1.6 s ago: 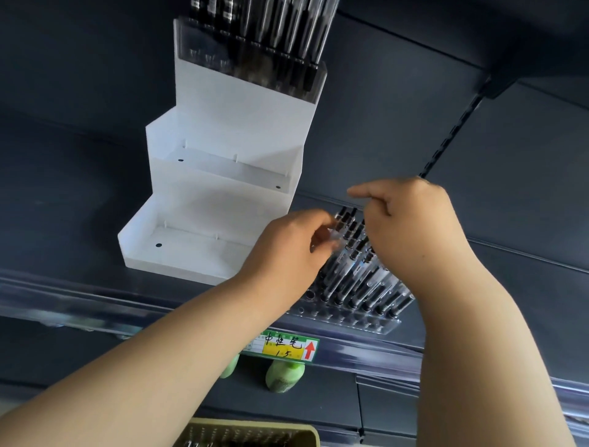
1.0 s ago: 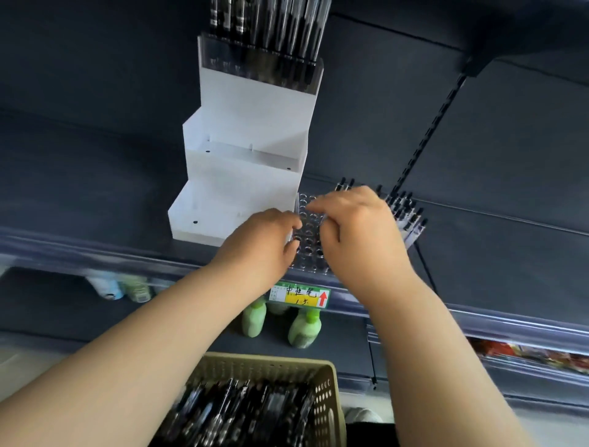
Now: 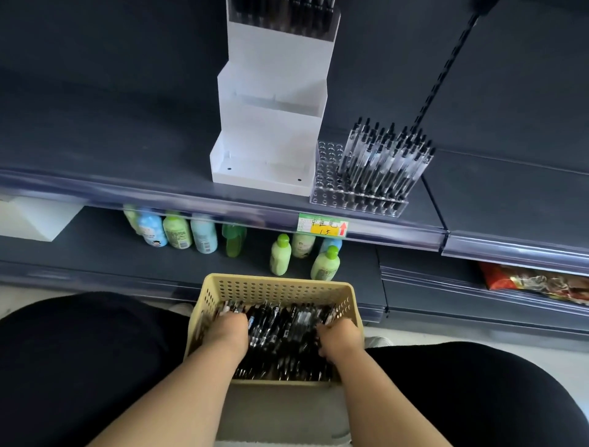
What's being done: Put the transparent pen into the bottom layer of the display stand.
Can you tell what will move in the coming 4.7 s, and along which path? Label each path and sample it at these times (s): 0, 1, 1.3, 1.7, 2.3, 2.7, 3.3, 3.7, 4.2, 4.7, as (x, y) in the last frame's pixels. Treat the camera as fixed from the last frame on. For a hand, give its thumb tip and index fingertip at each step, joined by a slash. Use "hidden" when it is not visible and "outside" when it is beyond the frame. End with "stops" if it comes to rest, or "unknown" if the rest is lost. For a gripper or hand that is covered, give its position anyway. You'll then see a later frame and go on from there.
transparent pen with black grip: hidden (253, 303) (275, 274) (312, 169) (328, 114) (330, 122) (332, 128) (341, 132) (352, 160) hidden
transparent pen with black grip: hidden (301, 305) (311, 280) (353, 181) (361, 122) (358, 137) (351, 149) (349, 153) hidden hidden
left hand: (233, 339)/(235, 326) (247, 319)/(237, 317) (279, 295)/(272, 288) (319, 191)/(319, 176) (331, 127)/(333, 110) (334, 134)/(336, 119) (337, 137)/(337, 123) (342, 147)/(344, 131) (347, 173)/(351, 161) (329, 177)/(333, 167)
right hand: (320, 323)/(323, 337) (298, 317)/(305, 326) (303, 291)/(310, 282) (361, 166)/(366, 164) (365, 102)/(370, 107) (361, 121)/(363, 111) (362, 123)/(355, 116) (358, 123)/(351, 119) (366, 111)/(365, 115) (369, 111)/(368, 114)

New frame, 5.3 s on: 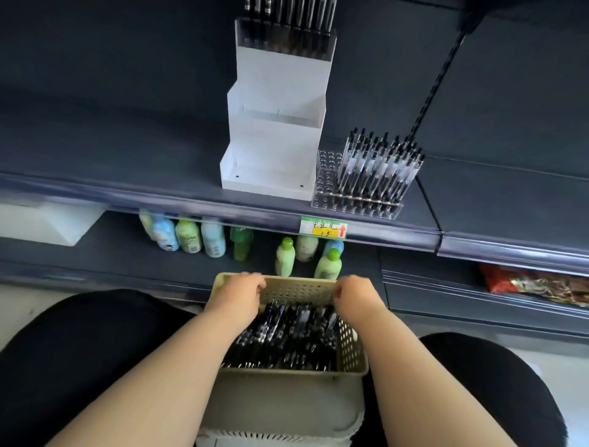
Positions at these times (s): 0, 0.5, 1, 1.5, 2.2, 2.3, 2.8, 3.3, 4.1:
transparent pen with black grip: hidden hidden hidden (290, 312) (299, 221) (298, 203) (316, 122) (310, 118) (329, 131)
transparent pen with black grip: hidden hidden hidden (296, 309) (340, 237) (349, 211) (350, 118) (341, 138) hidden
left hand: (254, 288)/(265, 282) (255, 313)/(260, 310) (284, 315)/(286, 318) (292, 308)/(293, 309) (303, 228)/(302, 221) (302, 198)/(300, 186) (321, 117)/(318, 106) (314, 110)/(311, 100) (330, 130)/(330, 118)
right hand: (341, 298)/(338, 295) (303, 318)/(306, 327) (299, 313)/(302, 327) (290, 312)/(295, 324) (340, 232)/(342, 230) (358, 199)/(363, 189) (361, 97)/(359, 97) (347, 119)/(347, 117) (344, 122)/(335, 123)

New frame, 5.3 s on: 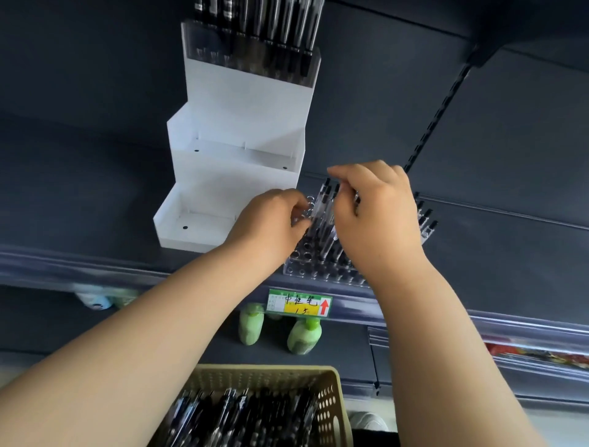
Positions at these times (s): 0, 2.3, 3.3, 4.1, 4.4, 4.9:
transparent pen with black grip: hidden hidden (256, 398) (276, 201) (266, 192) (278, 194)
transparent pen with black grip: hidden hidden (285, 434) (334, 202) (327, 203) (314, 215)
left hand: (306, 217)/(304, 205) (255, 430)/(257, 429) (259, 434)/(257, 402) (283, 210)/(283, 195) (272, 200)/(272, 183) (284, 200)/(285, 183)
right hand: (349, 185)/(332, 166) (300, 410)/(305, 401) (297, 411)/(298, 397) (356, 159)/(350, 156) (337, 164)/(336, 160) (330, 185)/(322, 180)

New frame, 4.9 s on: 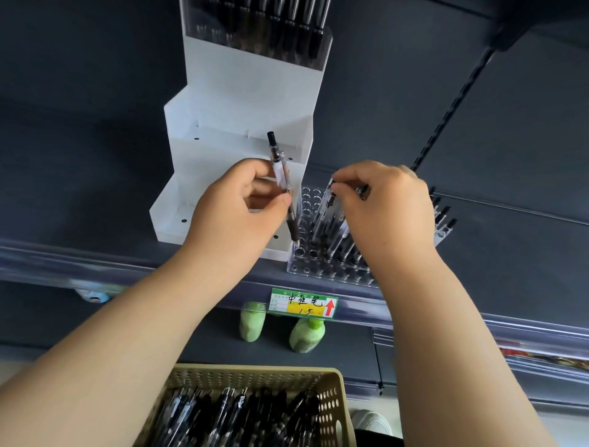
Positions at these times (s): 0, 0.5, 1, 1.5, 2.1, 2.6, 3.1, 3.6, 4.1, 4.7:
transparent pen with black grip: (283, 187) (318, 206) (325, 226) hidden hidden hidden hidden hidden hidden hidden
transparent pen with black grip: hidden hidden hidden hidden hidden hidden hidden (203, 407) (235, 427) (205, 374)
transparent pen with black grip: hidden hidden hidden hidden hidden hidden hidden hidden (251, 446) (276, 401)
left hand: (290, 194)/(292, 175) (317, 214)/(320, 192) (319, 234)/(318, 221) (282, 250)/(288, 228) (190, 408)/(203, 393) (164, 421)/(157, 406) (166, 421)/(171, 425) (188, 430)/(198, 416) outside/(226, 417) (207, 385)/(206, 381)
right hand: (340, 178)/(332, 172) (346, 176)/(337, 171) (360, 169)/(351, 158) (359, 217)/(349, 202) (262, 426)/(249, 418) (200, 437)/(197, 406) (188, 421)/(189, 438) (199, 421)/(213, 436) (247, 429)/outside (286, 371)/(288, 370)

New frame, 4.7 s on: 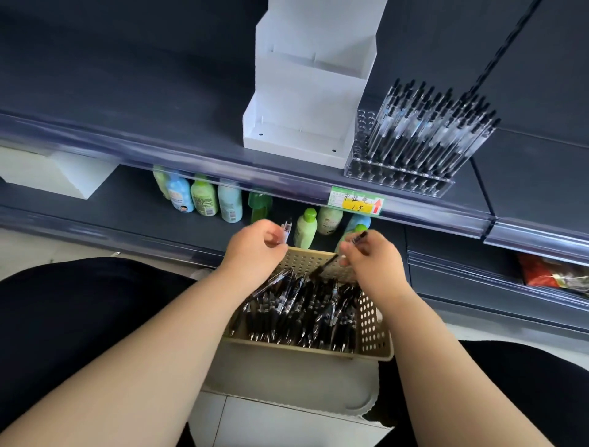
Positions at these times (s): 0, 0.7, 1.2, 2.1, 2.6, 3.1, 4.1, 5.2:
transparent pen with black grip: (285, 235) (363, 103) (369, 71) (360, 70) (373, 74) (374, 104) (370, 111) hidden
transparent pen with black grip: (337, 255) (417, 93) (426, 33) (374, 91) hidden hidden hidden hidden
left hand: (286, 244)/(287, 238) (368, 91)/(369, 77) (377, 64)/(377, 51) (364, 61)/(360, 51) (375, 68)/(377, 58) (373, 107)/(369, 108) (367, 114)/(356, 117) (261, 292)/(273, 285)
right hand: (343, 240)/(344, 240) (437, 66)/(433, 58) (453, 9)/(457, 4) (399, 70)/(390, 57) (402, 72)/(386, 69) (420, 67)/(397, 56) (424, 81)/(401, 72) (344, 286)/(341, 285)

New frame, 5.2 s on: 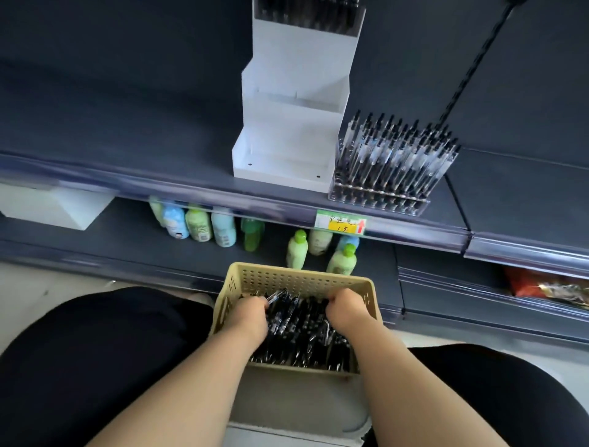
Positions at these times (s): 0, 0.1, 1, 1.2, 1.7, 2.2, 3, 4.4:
transparent pen with black grip: hidden hidden (284, 290) (307, 263) (339, 135) (327, 127) (330, 134) (353, 149)
transparent pen with black grip: hidden hidden (324, 309) (329, 279) (388, 111) (354, 127) (345, 147) hidden
left hand: (254, 314)/(266, 306) (255, 316)/(269, 299) (282, 292)/(283, 282) (306, 265)/(307, 252) (344, 126)/(344, 110) (329, 120)/(329, 105) (333, 124)/(333, 113) (351, 152)/(350, 145)
right hand: (335, 304)/(332, 304) (333, 302)/(332, 303) (324, 292)/(323, 296) (332, 244)/(337, 243) (412, 66)/(418, 78) (357, 96)/(363, 100) (354, 113)/(354, 112) (380, 105)/(369, 108)

